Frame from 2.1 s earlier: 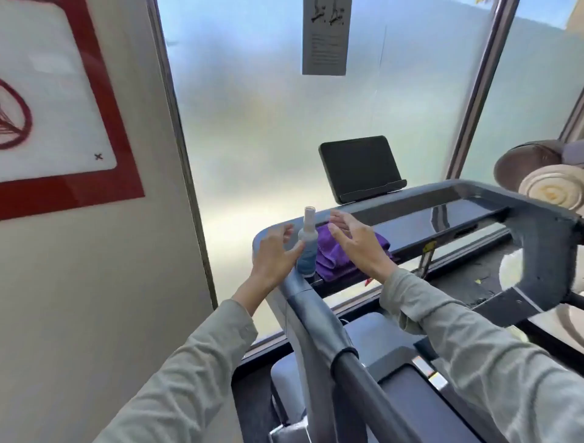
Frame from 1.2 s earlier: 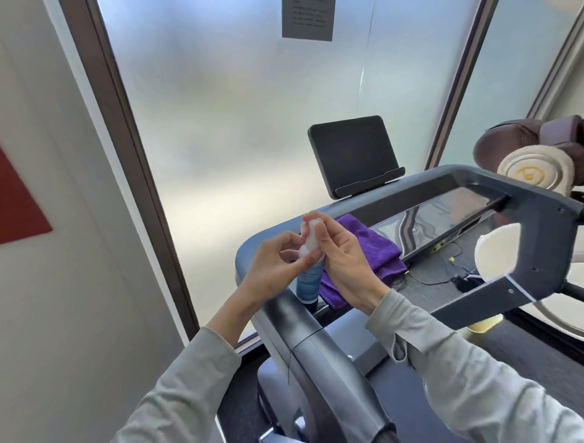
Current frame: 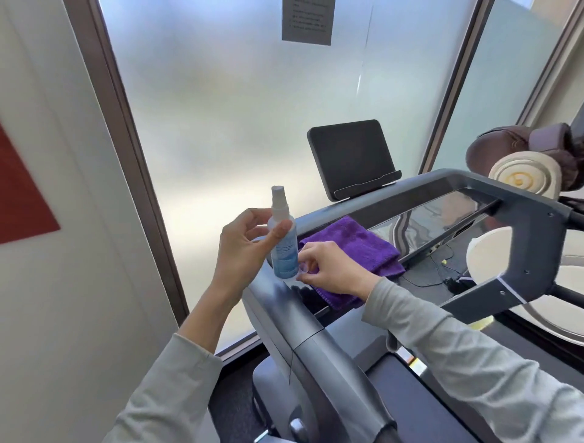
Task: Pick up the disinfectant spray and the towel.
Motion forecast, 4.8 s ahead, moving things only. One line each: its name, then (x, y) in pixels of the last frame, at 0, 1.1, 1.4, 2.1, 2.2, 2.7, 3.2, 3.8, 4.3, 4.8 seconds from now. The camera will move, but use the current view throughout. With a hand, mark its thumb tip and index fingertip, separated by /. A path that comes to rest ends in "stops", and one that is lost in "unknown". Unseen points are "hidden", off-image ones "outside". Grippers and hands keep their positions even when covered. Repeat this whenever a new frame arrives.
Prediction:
small spray bottle with blue label: (283, 237) (324, 256) (319, 249) (324, 236) (325, 239) (316, 234) (320, 235) (328, 231) (334, 231) (367, 242)
purple towel: (354, 254) (354, 254) (354, 254) (354, 254) (354, 254) (354, 254) (354, 254) (354, 254) (354, 254) (337, 266)
left hand: (289, 222)/(281, 216) (348, 252)/(332, 234) (345, 247)/(318, 231) (341, 241)/(318, 225) (342, 245)/(323, 228) (336, 237)/(311, 221) (334, 240)/(320, 223) (334, 230)/(323, 217) (335, 230)/(329, 210) (334, 247)/(313, 246)
right hand: (299, 274)/(297, 271) (337, 200)/(330, 191) (338, 198)/(331, 190) (345, 192)/(340, 183) (342, 192)/(337, 184) (340, 189)/(335, 184) (344, 193)/(335, 184) (323, 227)/(339, 169) (323, 246)/(340, 181) (355, 254)/(372, 193)

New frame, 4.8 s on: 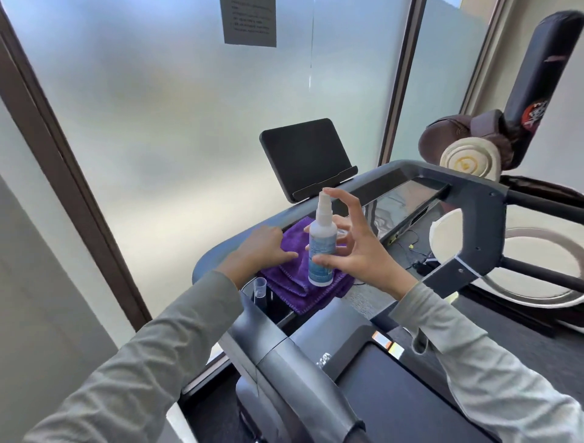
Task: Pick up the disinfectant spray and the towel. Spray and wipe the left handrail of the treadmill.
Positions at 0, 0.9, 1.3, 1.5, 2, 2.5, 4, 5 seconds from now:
small spray bottle with blue label: (322, 243) (348, 236) (351, 239) (374, 264) outside outside outside outside
purple towel: (299, 269) (306, 240) (293, 247) (311, 343) hidden hidden hidden hidden
left hand: (295, 250)/(273, 252) (311, 206)/(303, 214) (277, 203)/(255, 197) (286, 233)/(248, 223) outside outside outside outside
right hand: (312, 256)/(321, 194) (334, 249)/(354, 183) (334, 256)/(349, 183) (355, 284)/(371, 192) outside outside outside outside

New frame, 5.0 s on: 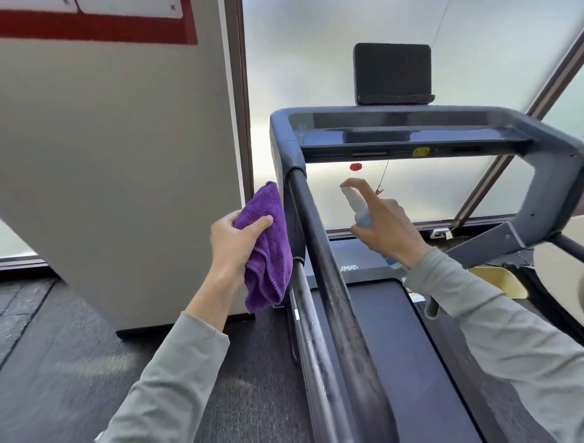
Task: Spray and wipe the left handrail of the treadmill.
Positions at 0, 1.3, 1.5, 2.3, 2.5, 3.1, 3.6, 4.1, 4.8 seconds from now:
small spray bottle with blue label: (366, 219) (415, 288) (425, 292) (451, 343) (447, 335) (440, 315) (425, 294) (390, 263) (381, 252)
purple towel: (266, 247) (279, 300) (284, 306) (295, 337) (295, 334) (357, 333) (342, 284) (321, 232) (313, 214)
left hand: (272, 217)/(264, 216) (288, 262)/(279, 259) (290, 266)/(283, 263) (299, 293)/(289, 289) (299, 294)/(288, 287) (371, 296)/(368, 289) (356, 284)/(347, 250) (339, 238)/(320, 202) (324, 211)/(311, 184)
right hand: (358, 221)/(344, 182) (397, 286)/(387, 245) (408, 289)/(398, 246) (428, 333)/(421, 290) (420, 323)/(421, 281) (411, 305)/(422, 260) (396, 286)/(410, 243) (369, 258)/(375, 213) (363, 247)/(368, 206)

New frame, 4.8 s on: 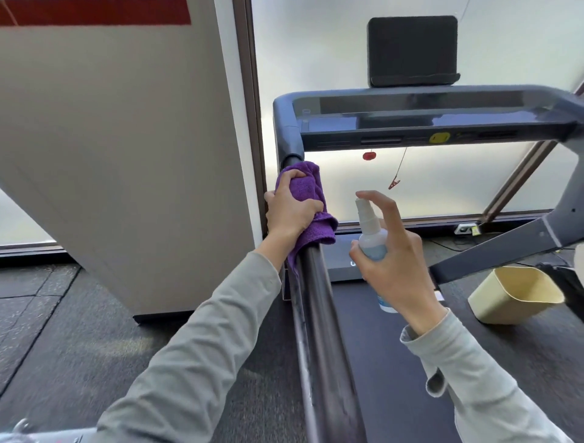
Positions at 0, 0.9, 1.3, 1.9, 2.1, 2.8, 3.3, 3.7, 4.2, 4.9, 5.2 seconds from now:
small spray bottle with blue label: (375, 249) (393, 293) (421, 329) (405, 315) (386, 285) (367, 236) (376, 266) (395, 327) outside outside outside
purple towel: (307, 206) (313, 250) (335, 348) (328, 323) (321, 274) (300, 190) (309, 226) (319, 293) (334, 442) outside outside
left hand: (319, 203)/(305, 173) (337, 257)/(318, 215) (360, 348)/(335, 295) (353, 323)/(318, 277) (341, 270)/(310, 234) (315, 187)/(288, 169) (316, 217)/(292, 203) (336, 284)/(299, 253) outside/(310, 372) outside outside
right hand: (356, 243)/(360, 197) (368, 278)/(378, 230) (389, 310)/(403, 262) (373, 300)/(389, 251) (359, 274)/(369, 226) (346, 230)/(355, 183) (356, 256)/(360, 209) (364, 308)/(376, 261) (400, 416)/(426, 375) outside outside

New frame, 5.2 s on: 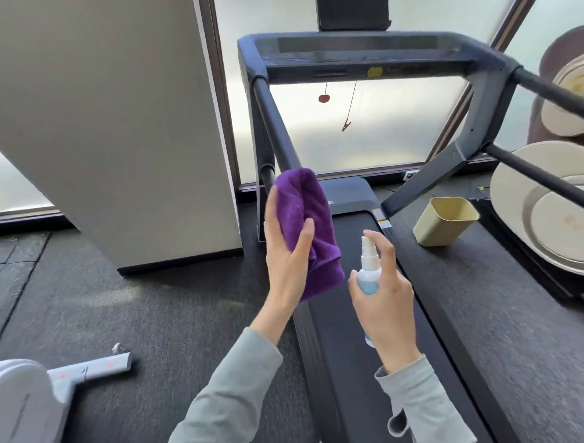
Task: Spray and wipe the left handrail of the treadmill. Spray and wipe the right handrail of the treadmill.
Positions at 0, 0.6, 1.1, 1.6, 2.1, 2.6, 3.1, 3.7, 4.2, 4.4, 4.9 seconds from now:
small spray bottle with blue label: (370, 283) (374, 280) (366, 281) (278, 271) (224, 241) (240, 208) (242, 195) (242, 197) (245, 215) (247, 219) (254, 236)
purple towel: (308, 233) (307, 210) (303, 265) (220, 255) (178, 212) (204, 180) (225, 166) (215, 161) (222, 172) (224, 174) (232, 185)
left hand: (314, 220)/(280, 186) (329, 202)/(282, 169) (320, 268)/(290, 242) (221, 237)/(206, 221) (176, 191)/(182, 183) (210, 162)/(213, 157) (235, 153)/(241, 152) (226, 151)/(232, 148) (231, 161)/(242, 162) (234, 163)/(243, 162) (244, 174)/(253, 170)
right hand: (351, 273)/(364, 234) (354, 268)/(366, 230) (344, 270)/(357, 231) (267, 264)/(274, 218) (223, 232)/(237, 197) (243, 198)/(258, 176) (248, 189)/(266, 173) (248, 192)/(266, 178) (251, 213)/(270, 196) (251, 218)/(271, 201) (259, 235)/(282, 219)

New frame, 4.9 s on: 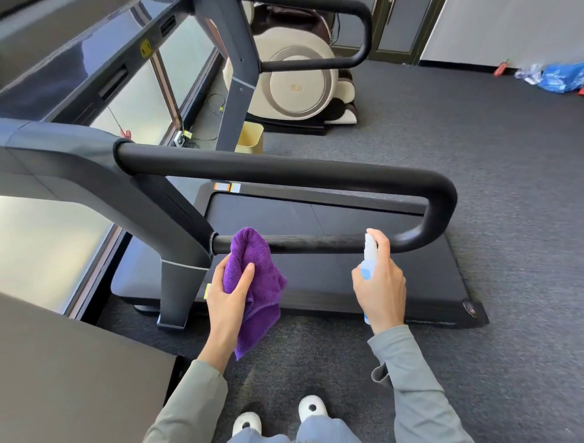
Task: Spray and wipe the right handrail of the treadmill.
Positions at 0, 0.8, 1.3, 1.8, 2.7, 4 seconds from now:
small spray bottle with blue label: (369, 274) (416, 284) (388, 271) (364, 274) (354, 271) (361, 266)
purple towel: (255, 290) (281, 296) (267, 285) (258, 242) (263, 247) (258, 248)
left hand: (253, 264)/(242, 251) (279, 271)/(269, 258) (264, 264)/(256, 254) (270, 234)/(254, 214) (290, 229)/(285, 228) (282, 244)/(262, 228)
right hand: (363, 269)/(368, 232) (407, 277)/(421, 243) (380, 266)/(387, 227) (356, 267)/(359, 229) (341, 265)/(346, 228) (348, 259)/(355, 224)

